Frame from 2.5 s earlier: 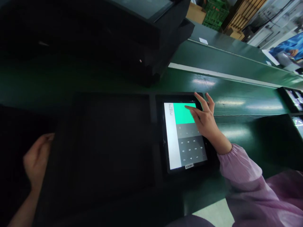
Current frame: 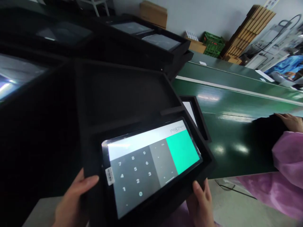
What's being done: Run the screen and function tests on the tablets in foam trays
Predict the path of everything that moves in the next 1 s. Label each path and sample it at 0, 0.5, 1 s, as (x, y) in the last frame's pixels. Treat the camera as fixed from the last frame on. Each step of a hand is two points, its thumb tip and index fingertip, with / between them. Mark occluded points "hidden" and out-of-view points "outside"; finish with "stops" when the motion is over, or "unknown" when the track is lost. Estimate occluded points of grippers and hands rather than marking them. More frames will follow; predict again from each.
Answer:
black foam tray with tablet: (140, 136) (144, 118) (144, 107)
right hand: (195, 179)/(196, 159) (197, 156)/(196, 146) (190, 150)/(189, 141)

